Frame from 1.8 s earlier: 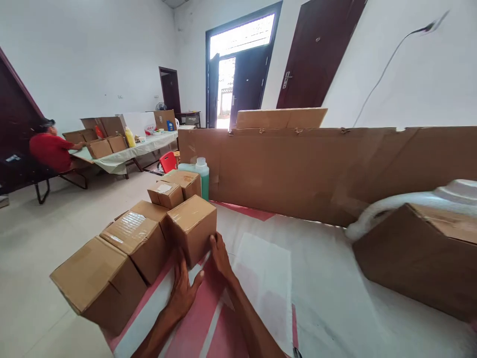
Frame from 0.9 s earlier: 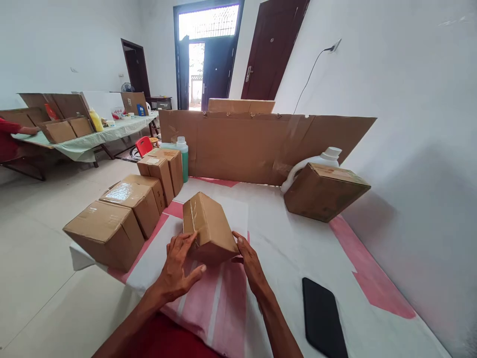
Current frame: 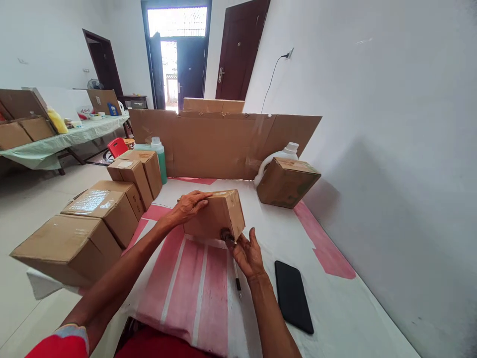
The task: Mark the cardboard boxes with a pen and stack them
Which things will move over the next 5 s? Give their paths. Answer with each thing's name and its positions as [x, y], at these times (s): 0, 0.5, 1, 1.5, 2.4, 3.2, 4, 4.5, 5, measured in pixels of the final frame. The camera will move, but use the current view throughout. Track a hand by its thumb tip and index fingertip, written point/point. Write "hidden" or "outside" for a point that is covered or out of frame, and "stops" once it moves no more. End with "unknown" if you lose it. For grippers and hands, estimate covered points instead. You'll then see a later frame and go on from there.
cardboard box with scribbled corner: [216, 216] [198, 246] [181, 317] [182, 322] [180, 319] [180, 316] [181, 326] [159, 330] [160, 328]
clear pen with black grip: [237, 276] [237, 276] [237, 276] [240, 264] [271, 263] [235, 276] stops
black smartphone: [294, 295] [294, 295] [294, 295] [294, 295] [294, 295] [288, 290] [248, 296] [193, 326] [198, 315]
left hand: [205, 199]/[213, 195] [186, 220]/[186, 227] [183, 264]/[181, 250] [184, 268]/[181, 254] [180, 269]/[177, 254] [180, 268]/[175, 253] [179, 273]/[178, 257] [174, 271]/[174, 257] [174, 269]/[173, 255]
right hand: [251, 225]/[229, 226] [218, 239]/[216, 229] [229, 281]/[222, 285] [234, 271]/[241, 284] [240, 261]/[242, 269] [280, 294]/[303, 299] [278, 289]/[235, 281] [214, 305]/[178, 305] [217, 299]/[189, 293]

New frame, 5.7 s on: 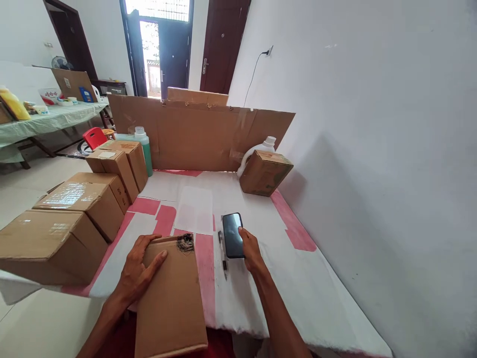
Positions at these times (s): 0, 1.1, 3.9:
cardboard box with scribbled corner: [171, 296] [184, 274] [267, 188]
cardboard box with blackened hole: [51, 249] [51, 249] [122, 242]
left hand: [164, 249]/[162, 238] [131, 277]/[149, 262] unknown
right hand: [238, 221]/[232, 233] [206, 291]/[200, 273] [142, 256]/[142, 244]

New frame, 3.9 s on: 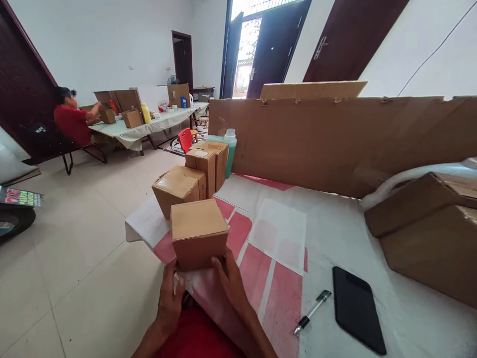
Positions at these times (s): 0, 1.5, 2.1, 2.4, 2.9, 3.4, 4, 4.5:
cardboard box with blackened hole: [199, 234] [308, 277] [283, 292] [290, 301] [292, 302] [301, 312] [294, 309] [293, 310]
clear pen with black grip: [312, 312] [312, 312] [318, 303] [320, 287] outside outside [386, 311] hidden
black smartphone: [358, 308] [358, 308] [358, 308] [358, 308] [358, 308] [358, 308] [358, 308] [354, 296]
right hand: [216, 257]/[215, 244] [359, 323]/[300, 308] [304, 304]/[324, 336] [313, 300]/[319, 326] [365, 313]/[361, 306] [360, 312]/[355, 316] [378, 294]/[383, 311] [334, 302]/[346, 308]

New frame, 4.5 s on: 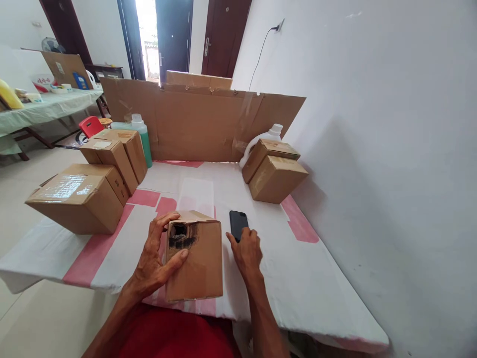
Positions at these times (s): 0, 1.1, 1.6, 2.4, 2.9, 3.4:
cardboard box with blackened hole: [195, 258] hidden hidden [186, 242] [182, 220] [186, 226]
black smartphone: [238, 226] [189, 289] [170, 292] [243, 233] [240, 240] [240, 244]
right hand: [230, 235]/[236, 235] [212, 258]/[171, 274] [191, 265]/[151, 288] [257, 226]/[232, 228] [251, 238]/[248, 247] [193, 246]/[197, 229]

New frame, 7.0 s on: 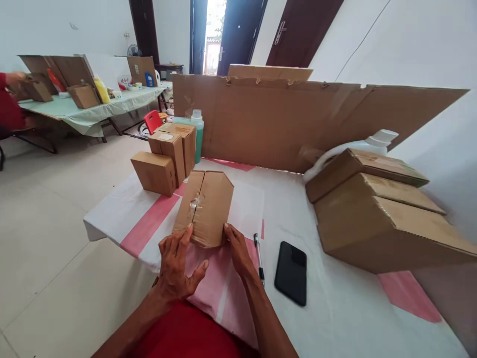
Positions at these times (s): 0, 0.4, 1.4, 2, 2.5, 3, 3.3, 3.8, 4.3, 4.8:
cardboard box with shiny tape: [204, 208] [219, 215] [244, 242] [241, 270] [247, 281] [245, 266] [242, 259] [240, 264] [240, 262] [247, 263]
clear pen with black grip: [259, 261] [259, 261] [259, 261] [259, 261] [259, 261] [259, 251] [355, 283] [327, 297] [333, 309] [278, 248]
left hand: [204, 259]/[191, 226] [210, 247]/[199, 208] [241, 216]/[241, 199] [230, 243]/[225, 223] [236, 243]/[238, 233] [231, 226]/[238, 220] [229, 221]/[238, 218] [232, 227]/[242, 224] [230, 226]/[239, 223] [232, 229]/[239, 223]
right hand: [226, 225]/[217, 232] [251, 234]/[241, 222] [257, 270]/[248, 257] [239, 259]/[236, 259] [260, 263]/[250, 259] [257, 269]/[258, 270] [296, 256]/[286, 255] [255, 251]/[251, 245] [255, 261]/[250, 264] [262, 261]/[262, 270]

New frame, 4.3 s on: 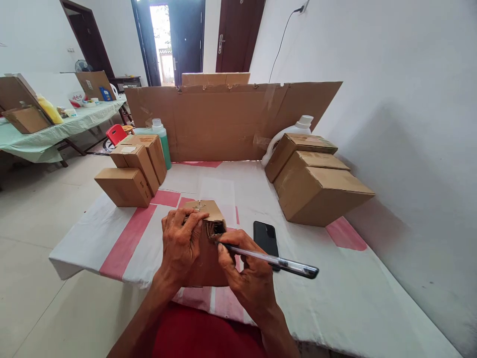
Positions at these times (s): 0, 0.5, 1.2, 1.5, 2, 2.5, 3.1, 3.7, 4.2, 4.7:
cardboard box with shiny tape: [205, 247] [208, 246] [210, 247] [210, 244] [207, 244] [203, 211] [202, 218] [204, 231] [200, 208] [198, 219]
clear pen with black grip: [267, 258] [251, 229] [266, 249] stops
black smartphone: [266, 244] [266, 244] [264, 239] [265, 242] [267, 251] [227, 275] [231, 274] [263, 234] [260, 239] [266, 241]
left hand: [199, 220]/[207, 215] [201, 223]/[207, 216] [206, 231]/[209, 216] [222, 260]/[209, 214] [219, 257]/[212, 213] [196, 244]/[209, 219] [197, 242]/[210, 219] [213, 227]/[204, 192] [200, 182]/[198, 172] [182, 215]/[190, 219]
right hand: [223, 244]/[218, 247] [238, 245]/[240, 253] [252, 246]/[272, 245] [258, 242]/[261, 243] [292, 246]/[247, 240] [240, 256]/[206, 260] [242, 255]/[210, 260] [272, 224]/[264, 235] [270, 236]/[266, 237] [210, 237]/[211, 226]

